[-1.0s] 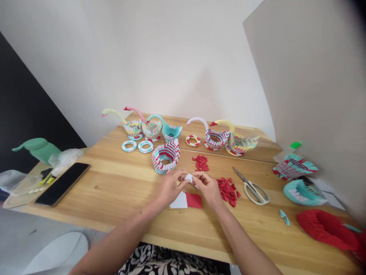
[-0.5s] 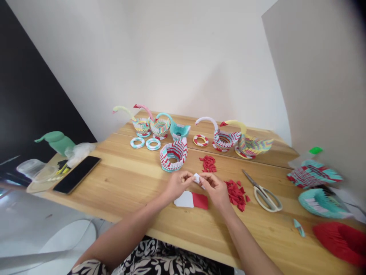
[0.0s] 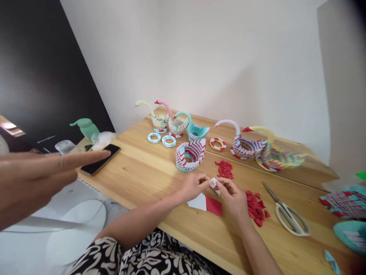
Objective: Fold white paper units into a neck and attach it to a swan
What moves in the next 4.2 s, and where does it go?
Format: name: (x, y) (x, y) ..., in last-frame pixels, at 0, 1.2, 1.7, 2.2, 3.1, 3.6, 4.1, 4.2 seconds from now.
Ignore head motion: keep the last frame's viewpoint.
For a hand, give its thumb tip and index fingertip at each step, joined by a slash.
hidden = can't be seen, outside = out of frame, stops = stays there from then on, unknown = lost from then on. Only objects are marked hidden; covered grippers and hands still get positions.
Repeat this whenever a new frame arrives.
small white folded paper unit: (213, 183) (171, 189) (171, 189) (171, 189) (173, 188) (184, 190) (224, 187) (226, 186)
left hand: (213, 181)/(211, 185) (176, 164)/(172, 146) unknown
right hand: (217, 183)/(215, 180) (190, 160)/(188, 156) (180, 151)/(180, 149) (192, 167)/(195, 152) (222, 222)/(213, 213) (215, 207)/(207, 201) (227, 183)/(222, 183) (231, 182)/(226, 186)

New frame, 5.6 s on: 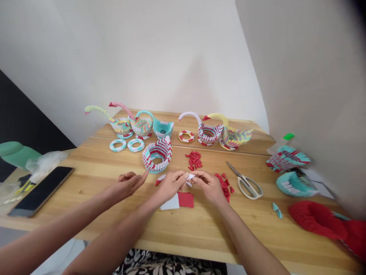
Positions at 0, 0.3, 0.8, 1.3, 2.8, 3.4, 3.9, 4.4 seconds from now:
small white folded paper unit: (190, 178) (189, 179) (189, 179) (191, 177) (191, 180) (183, 168) (182, 173) (183, 174)
left hand: (189, 174)/(186, 186) (190, 177)/(190, 185) (189, 178)/(189, 183) (190, 177)/(191, 181) (189, 180)/(190, 183) (180, 172)/(178, 178) (182, 172)/(180, 179) (181, 175)/(181, 177)
right hand: (193, 178)/(189, 176) (193, 177)/(192, 178) (193, 178)/(191, 174) (194, 177)/(192, 173) (192, 175)/(191, 175) (184, 169)/(182, 166) (185, 173)/(182, 170) (187, 171)/(182, 168)

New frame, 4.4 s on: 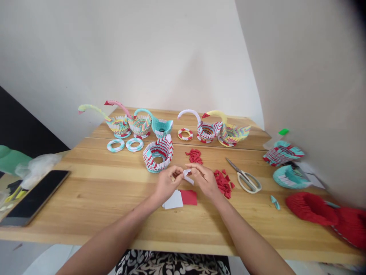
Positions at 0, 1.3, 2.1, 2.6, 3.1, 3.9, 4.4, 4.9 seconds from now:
left hand: (184, 174)/(184, 176) (182, 173)/(184, 173) (181, 173)/(183, 172) (182, 173)/(184, 175) (182, 174)/(185, 175) (181, 171)/(181, 164) (182, 173)/(182, 164) (182, 176)/(184, 165)

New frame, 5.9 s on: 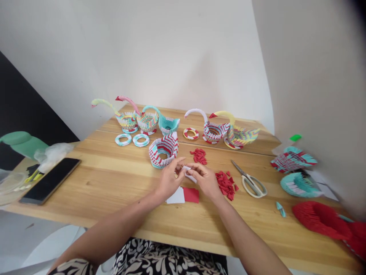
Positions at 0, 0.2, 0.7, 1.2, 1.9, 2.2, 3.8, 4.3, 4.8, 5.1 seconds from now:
small white folded paper unit: (186, 169) (186, 169) (186, 170) (186, 171) (188, 169) (188, 169) (200, 169) (198, 170) (197, 171) (196, 174)
left hand: (184, 169)/(185, 159) (185, 168)/(184, 158) (184, 168)/(185, 159) (184, 171)/(186, 160) (185, 172)/(187, 160) (187, 172)/(188, 160) (156, 126)/(158, 123) unknown
right hand: (188, 170)/(185, 165) (188, 171)/(185, 165) (189, 171)/(185, 168) (189, 171)/(187, 172) (189, 169)/(188, 168) (191, 170)/(188, 166) (203, 170)/(197, 165) (202, 172)/(196, 167) (201, 172)/(194, 167) (202, 174)/(193, 168)

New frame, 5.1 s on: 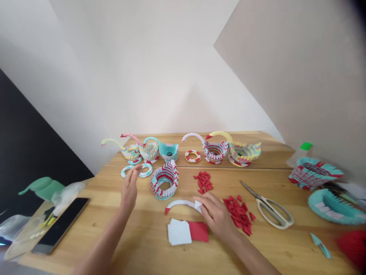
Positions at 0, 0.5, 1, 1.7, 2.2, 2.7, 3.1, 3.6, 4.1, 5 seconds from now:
left hand: (141, 170)/(146, 167) (200, 205)/(201, 216) (197, 208)/(201, 210) (194, 204)/(197, 205) (195, 204)/(194, 209) (194, 206)/(193, 207) (197, 211)/(195, 209) (194, 208)/(196, 212) (192, 205)/(194, 206) (194, 204)/(197, 207)
right hand: (203, 204)/(193, 198) (203, 204)/(195, 195) (201, 201)/(197, 195) (198, 205)/(194, 196) (196, 203)/(196, 205) stops

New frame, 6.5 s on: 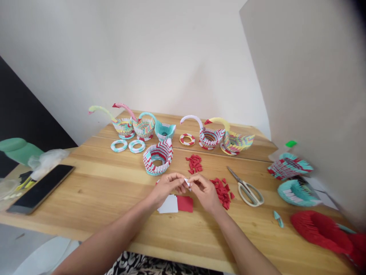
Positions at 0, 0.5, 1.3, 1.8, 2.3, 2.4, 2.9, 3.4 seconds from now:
left hand: (186, 179)/(187, 184) (185, 178)/(184, 182) (186, 178)/(184, 184) (189, 184)/(186, 185) (187, 179)/(183, 176) (187, 180)/(183, 176) (188, 184)/(187, 185) (185, 178)/(184, 183)
right hand: (190, 184)/(188, 185) (188, 181)/(185, 179) (188, 183)/(187, 188) (188, 182)/(187, 182) (187, 184)/(184, 179) (187, 183)/(185, 181) (189, 182)/(190, 188) (253, 182)/(261, 173)

